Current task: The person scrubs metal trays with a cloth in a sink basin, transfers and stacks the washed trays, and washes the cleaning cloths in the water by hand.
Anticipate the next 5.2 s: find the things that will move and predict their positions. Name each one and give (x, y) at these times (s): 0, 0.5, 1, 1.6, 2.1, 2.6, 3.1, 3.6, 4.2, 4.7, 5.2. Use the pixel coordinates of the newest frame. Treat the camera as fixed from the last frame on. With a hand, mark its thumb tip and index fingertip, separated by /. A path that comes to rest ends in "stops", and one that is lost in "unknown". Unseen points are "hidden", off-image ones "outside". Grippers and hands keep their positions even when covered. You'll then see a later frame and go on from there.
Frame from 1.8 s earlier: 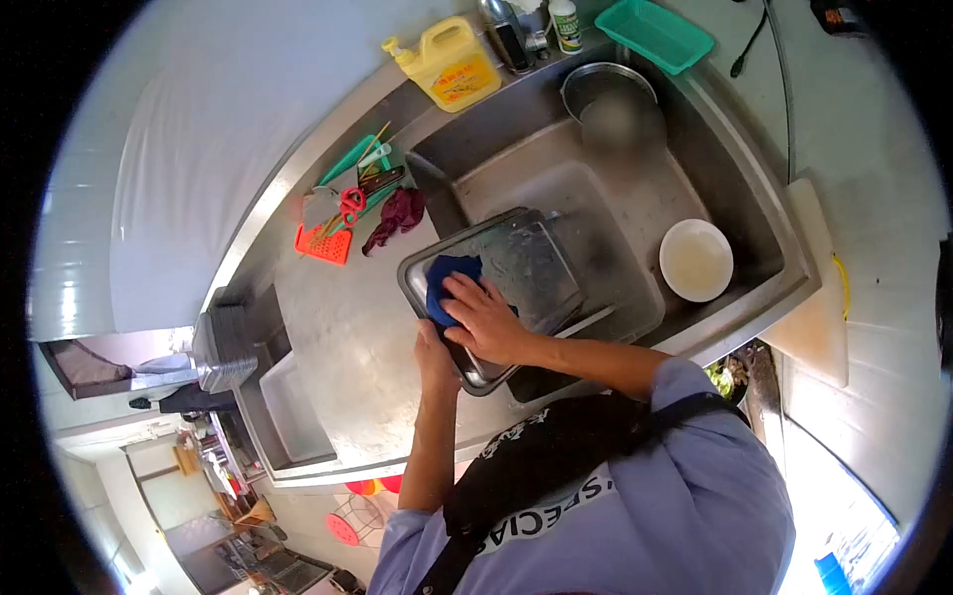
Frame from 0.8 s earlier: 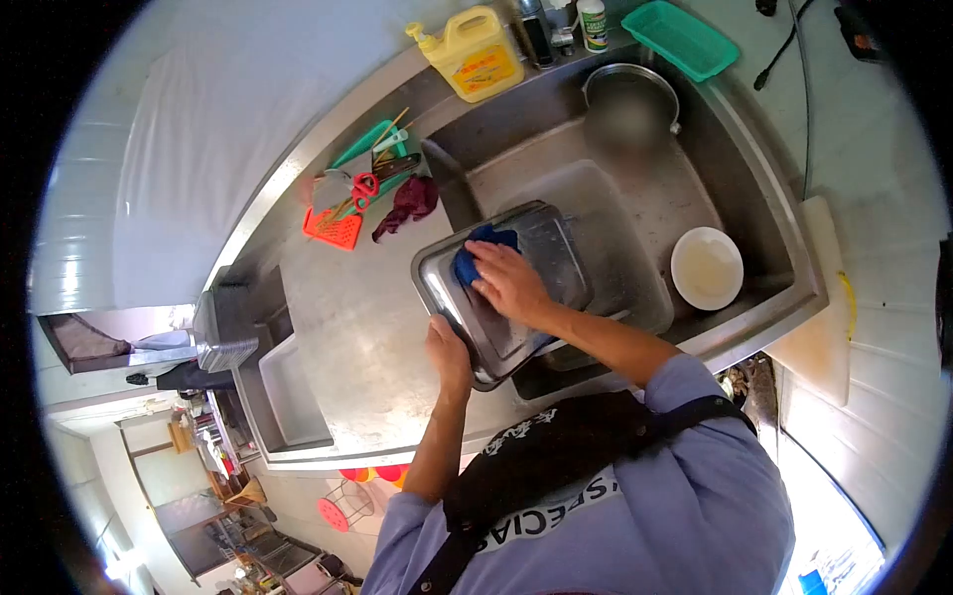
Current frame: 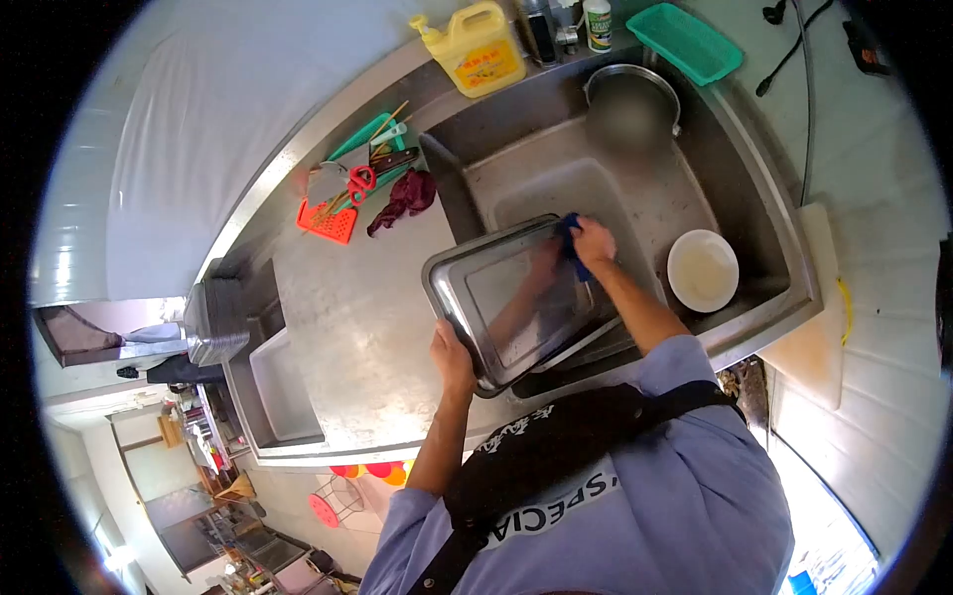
stainless steel tray: (511, 302) (497, 282) (511, 269) (461, 269) (463, 277) (470, 298) (491, 305) (494, 309) (505, 312) (517, 303) (529, 315)
blue cloth: (572, 242) (581, 254) (487, 294) (576, 285) (565, 282) (611, 301) stops
steel wool scrubber: hidden hidden hidden hidden hidden hidden (542, 253) (509, 251) (580, 239) (598, 221) (489, 249)
left hand: (440, 319)/(461, 325) (417, 295)/(443, 288) (422, 275)/(448, 269) (380, 286)/(403, 268) (370, 301)/(400, 284) (376, 335)/(408, 327) (405, 324)/(438, 322) (422, 316)/(446, 321) (426, 322)/(451, 322) (437, 323)/(457, 341) (459, 320)/(474, 339)
right hand: (574, 229)/(578, 223) (581, 243)/(584, 235) (504, 321)/(497, 306) (575, 282)/(576, 268) (568, 288)/(572, 272) (612, 297)/(611, 277) (542, 263)/(542, 237) (502, 247)/(506, 231) (584, 232)/(588, 219) (598, 221)/(601, 207) (494, 257)/(498, 231)

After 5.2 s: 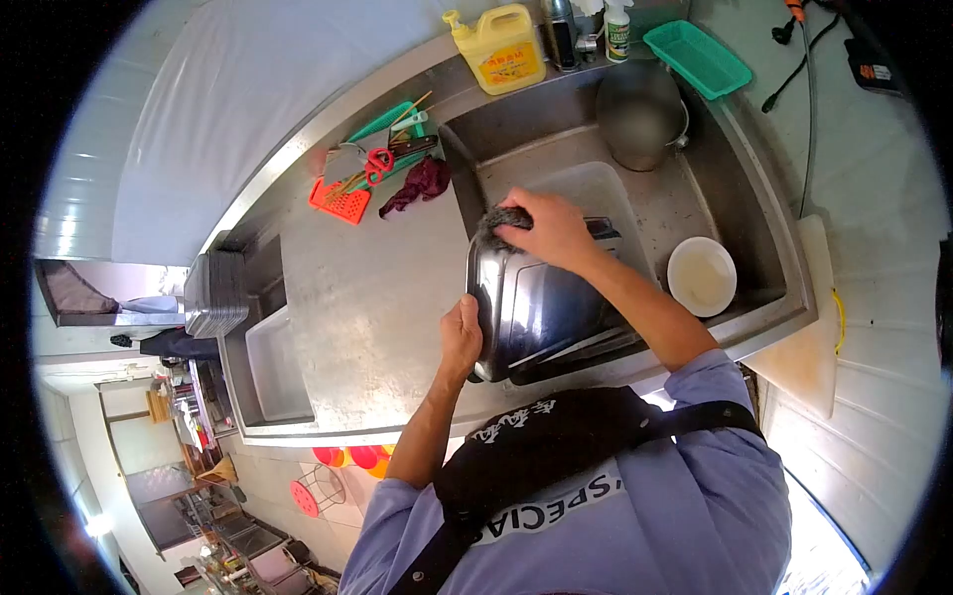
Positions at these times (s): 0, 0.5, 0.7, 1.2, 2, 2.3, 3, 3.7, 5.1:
stainless steel tray: (533, 296) (516, 288) (494, 287) (486, 276) (534, 270) (551, 258) (428, 249) (360, 355) (359, 358)
stainless steel tray: (593, 330) (593, 330) (593, 330) (593, 330) (593, 330) (593, 330) (593, 330) (593, 330) (537, 252)
blue cloth: (612, 293) (612, 293) (612, 293) (612, 293) (612, 293) (612, 293) (612, 293) (612, 293) (534, 246)
steel wool scrubber: (502, 226) (609, 252) (600, 263) (597, 270) (475, 182) (527, 218) (609, 282) (542, 272) (441, 314)
left hand: (466, 295)/(478, 316) (434, 298)/(459, 313) (414, 295)/(445, 300) (398, 288)/(422, 277) (461, 251)/(509, 247) (492, 247)/(522, 250) (330, 298)/(355, 286) (395, 407)/(386, 410) (521, 301)/(521, 305)
right hand: (506, 233)/(512, 210) (610, 258)/(612, 251) (596, 259)/(593, 249) (600, 270)/(597, 262) (482, 234)/(479, 222) (526, 332)/(523, 323) (609, 285)/(609, 271) (528, 277)/(527, 257) (529, 278)/(529, 257)

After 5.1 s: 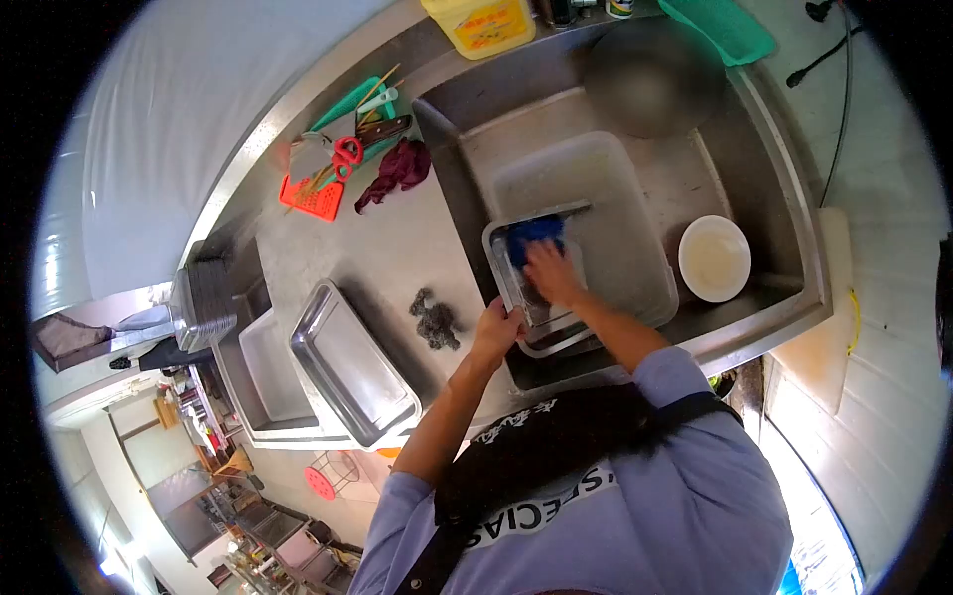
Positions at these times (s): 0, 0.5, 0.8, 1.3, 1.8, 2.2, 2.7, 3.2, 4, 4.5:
stainless steel tray: (542, 280) (543, 294) (542, 318) (553, 330) (564, 325) (566, 308) (566, 312) (566, 320) (556, 296) (560, 278)
blue cloth: (533, 239) (553, 249) (535, 303) (549, 337) (602, 293) (561, 334) (596, 299) (532, 242) (494, 232) (597, 213)
left hand: (522, 304)/(522, 305) (517, 308)/(519, 304) (513, 305)/(514, 306) (512, 300)/(513, 294) (517, 296)/(517, 286) (530, 309)/(516, 274) (523, 306)/(513, 276) (539, 330)/(526, 294) (543, 320)/(520, 280) (543, 319)/(517, 277)
right hand: (528, 269)/(526, 245) (541, 279)/(537, 248) (548, 333)/(528, 318) (551, 331)/(540, 318) (616, 302)/(607, 295) (566, 341)/(554, 319) (609, 307)/(602, 296) (531, 244)/(538, 227) (498, 235)/(505, 226) (607, 209)/(612, 209)

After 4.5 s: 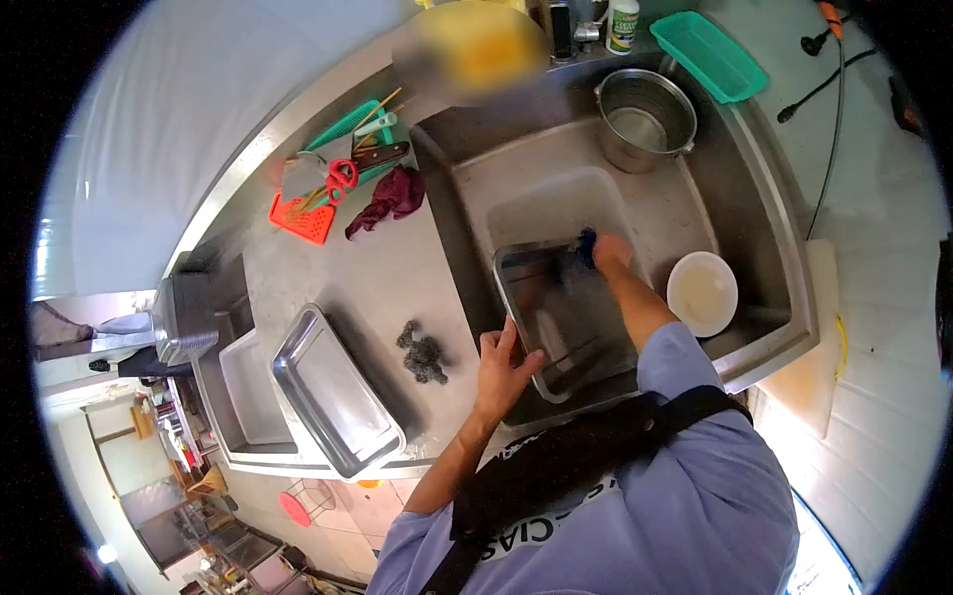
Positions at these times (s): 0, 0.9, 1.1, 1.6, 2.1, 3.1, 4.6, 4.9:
stainless steel tray: (557, 314) (547, 305) (546, 296) (514, 322) (491, 304) (501, 326) (527, 314) (521, 318)
blue cloth: (587, 248) (559, 351) (566, 337) (595, 201) (593, 303) (523, 235) (491, 266) (520, 237)
left hand: (534, 354)/(509, 312) (532, 311)/(504, 292) (532, 318)/(508, 294) (468, 382)/(452, 343) (454, 376)/(432, 343) (464, 392)/(444, 354) (475, 376)/(463, 341) (471, 379)/(460, 347)
right hand: (597, 244)/(601, 245) (558, 370)/(558, 358) (573, 340)/(578, 333) (597, 198)/(602, 198) (599, 312)/(605, 311) (509, 267)/(515, 237) (487, 301)/(473, 280) (530, 264)/(516, 242)

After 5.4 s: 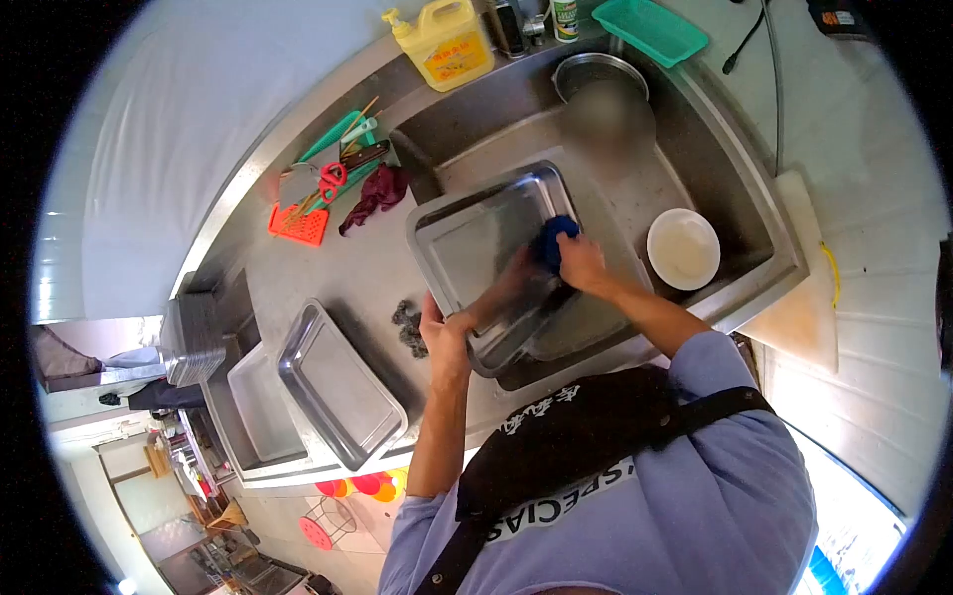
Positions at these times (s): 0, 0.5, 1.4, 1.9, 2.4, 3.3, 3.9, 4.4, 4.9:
stainless steel tray: (496, 266) (503, 252) (548, 285) (478, 269) (483, 267) (490, 261) (500, 261) (496, 252) (483, 249)
blue cloth: (555, 242) (500, 316) (566, 261) (594, 238) (565, 268) (458, 230) (548, 258) (552, 278) (560, 258)
left hand: (467, 317)/(453, 285) (477, 295)/(460, 272) (497, 281)/(481, 277) (377, 276)/(403, 293) (437, 250)/(461, 254) (444, 253)/(472, 244) (452, 256)/(472, 252) (476, 257)/(489, 253) (431, 259)/(451, 259)
right hand: (571, 260)/(566, 246) (512, 328)/(506, 314) (568, 305)/(556, 290) (585, 221)/(586, 227) (554, 259)/(550, 256) (493, 285)/(472, 273) (583, 281)/(572, 266) (550, 276)/(547, 262) (572, 286)/(565, 282)

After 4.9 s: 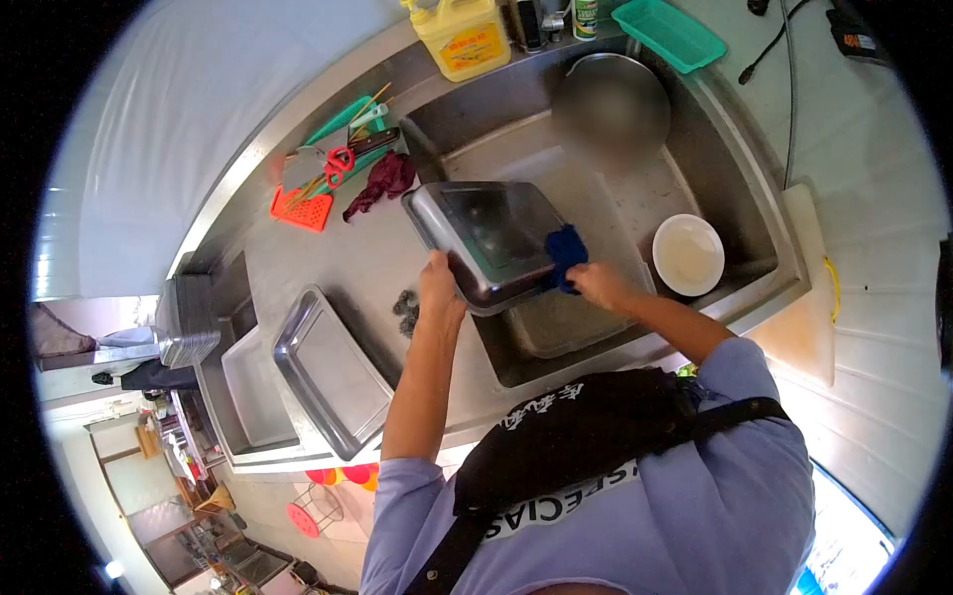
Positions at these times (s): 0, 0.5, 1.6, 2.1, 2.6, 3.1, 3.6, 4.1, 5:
stainless steel tray: (490, 242) (488, 265) (517, 264) (503, 279) (498, 274) (495, 265) (495, 271) (482, 272) (463, 248)
blue cloth: (566, 256) (554, 276) (509, 224) (544, 194) (584, 271) (580, 228) (499, 214) (560, 163) (608, 262)
left hand: (437, 250)/(457, 251) (437, 273)/(459, 274) (461, 263)/(477, 286) (437, 316)/(450, 341) (426, 347)/(433, 373) (425, 351)/(435, 370) (445, 330)/(453, 357) (390, 340)/(425, 327) (378, 314)/(401, 288)
right hand: (576, 285)/(570, 281) (556, 266)/(558, 258) (490, 262)/(494, 241) (556, 187)/(557, 180) (581, 257)/(585, 260) (572, 216)/(580, 219) (499, 250)/(503, 235) (564, 154)/(562, 155) (596, 246)/(590, 241)

